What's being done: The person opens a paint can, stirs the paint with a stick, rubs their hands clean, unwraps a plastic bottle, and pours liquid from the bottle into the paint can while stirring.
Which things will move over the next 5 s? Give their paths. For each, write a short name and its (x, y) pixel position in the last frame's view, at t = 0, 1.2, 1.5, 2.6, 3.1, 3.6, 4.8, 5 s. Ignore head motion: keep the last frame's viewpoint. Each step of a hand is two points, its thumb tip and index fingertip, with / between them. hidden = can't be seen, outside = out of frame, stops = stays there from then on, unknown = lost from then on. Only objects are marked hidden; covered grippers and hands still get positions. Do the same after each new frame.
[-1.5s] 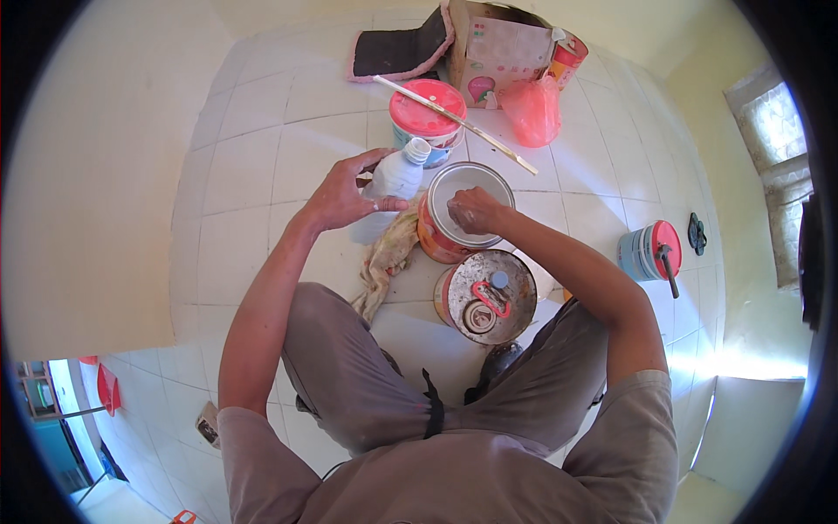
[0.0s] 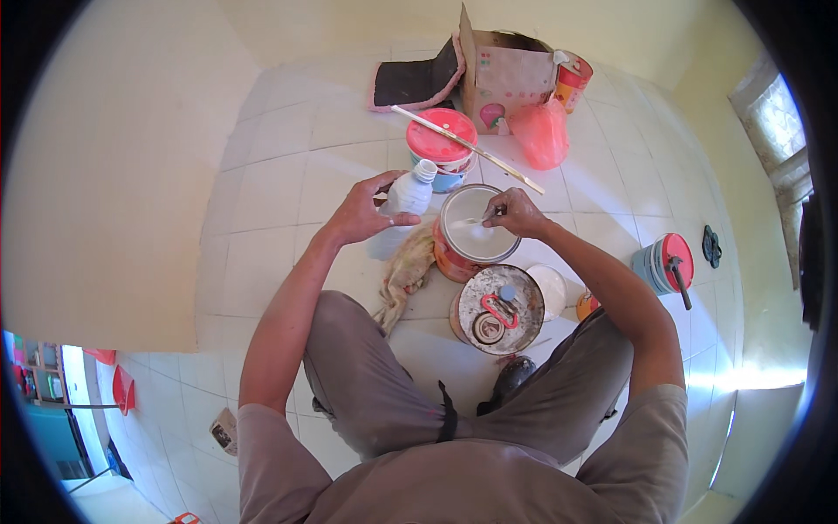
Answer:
white plastic bottle: (403, 206) (402, 196) (400, 192) (446, 208) stops
small paint-coated scoop: (473, 225) (455, 228) (454, 208) (515, 178) (514, 177) (515, 175) (512, 171) (511, 169)
left hand: (417, 219)/(409, 172) (412, 213)/(404, 168) (410, 207)/(399, 163) (455, 228)/(456, 175) stops
right hand: (484, 224)/(486, 217) (468, 221)/(471, 218) (470, 204)/(473, 203) (531, 164)/(533, 162) (526, 160)/(528, 155) (531, 155)/(526, 150) (522, 146)/(514, 145) (524, 145)/(511, 143)

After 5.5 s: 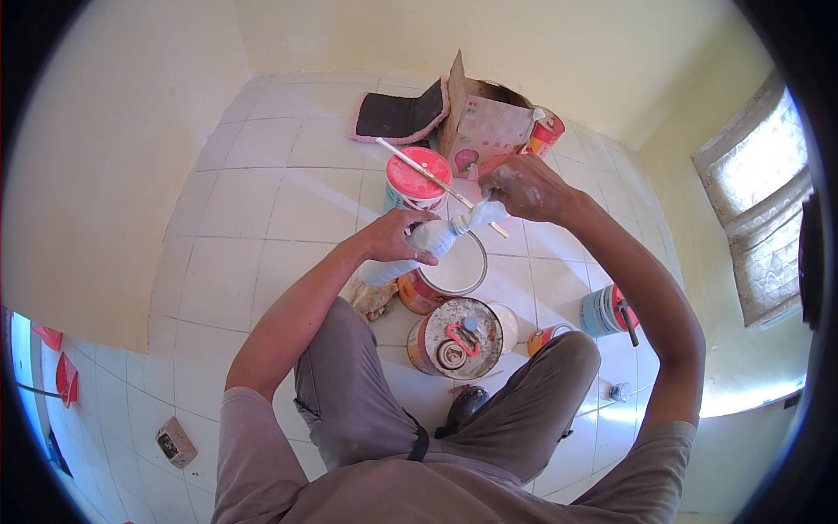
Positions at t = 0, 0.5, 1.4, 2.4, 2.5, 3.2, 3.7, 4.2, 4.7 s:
small paint-coated scoop: (488, 211) (485, 211) (479, 211) (472, 211) (472, 211) (471, 213) stops
right hand: (504, 190)/(495, 190) (494, 187)/(492, 187) (497, 196)/(478, 192) (480, 190)/(476, 189) (480, 190)/(476, 189) (469, 190)/(477, 191) (469, 195)/(473, 194) (468, 195)/(475, 194) (462, 193)/(473, 193)

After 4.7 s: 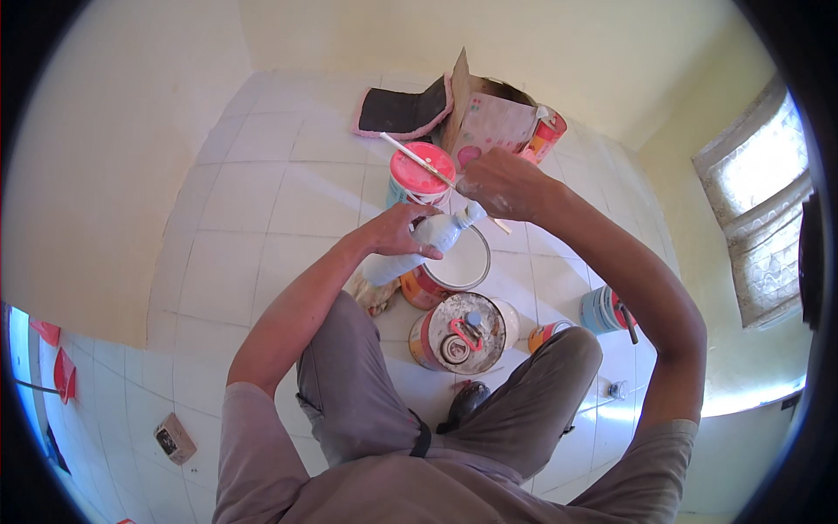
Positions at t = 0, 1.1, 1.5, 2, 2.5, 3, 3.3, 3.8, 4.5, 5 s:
white plastic bottle: (427, 241) (427, 242) (417, 244) (404, 245) (396, 245) (392, 241) stops
small paint-coated scoop: (474, 210) (473, 210) (485, 214) (460, 243) (453, 253) (447, 263) (443, 268) hidden hidden hidden
left hand: (435, 257)/(443, 213) (435, 258)/(443, 210) (426, 261)/(434, 218) (409, 264)/(418, 220) (403, 262)/(410, 218) (400, 257)/(404, 213) stops
right hand: (470, 188)/(481, 189) (470, 188)/(479, 188) (501, 193)/(494, 194) (470, 228)/(465, 227) (443, 248)/(446, 250) (446, 259)/(445, 256) (445, 255)/(447, 255) (440, 259)/(444, 261) (438, 263)/(439, 263) (432, 266)/(432, 263)

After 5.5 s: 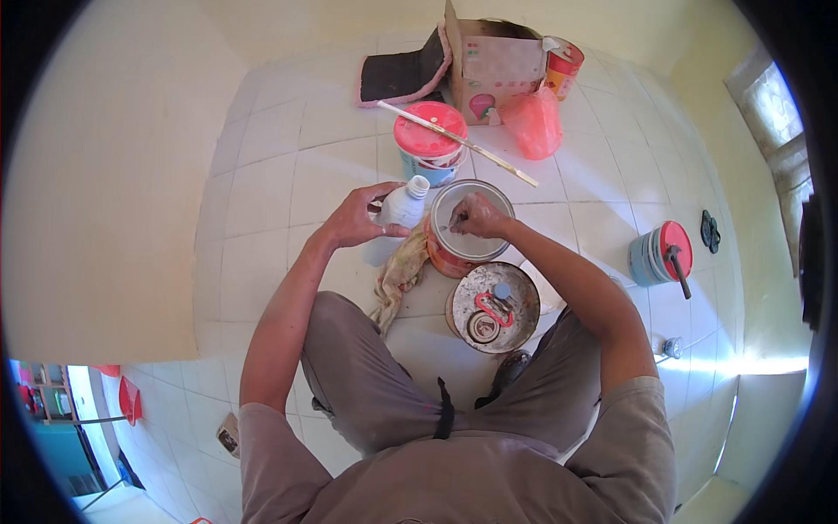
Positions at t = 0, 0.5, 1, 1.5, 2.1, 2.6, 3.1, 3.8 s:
small paint-coated scoop: (449, 228) (458, 215) hidden hidden hidden (455, 227) (461, 215) (457, 225)
right hand: (453, 228)/(452, 223) (466, 212)/(465, 207) (468, 222)/(472, 223) (461, 225)/(462, 226) (460, 231)/(456, 229) (461, 226)/(459, 222) (480, 212)/(479, 208) (475, 224)/(475, 221)

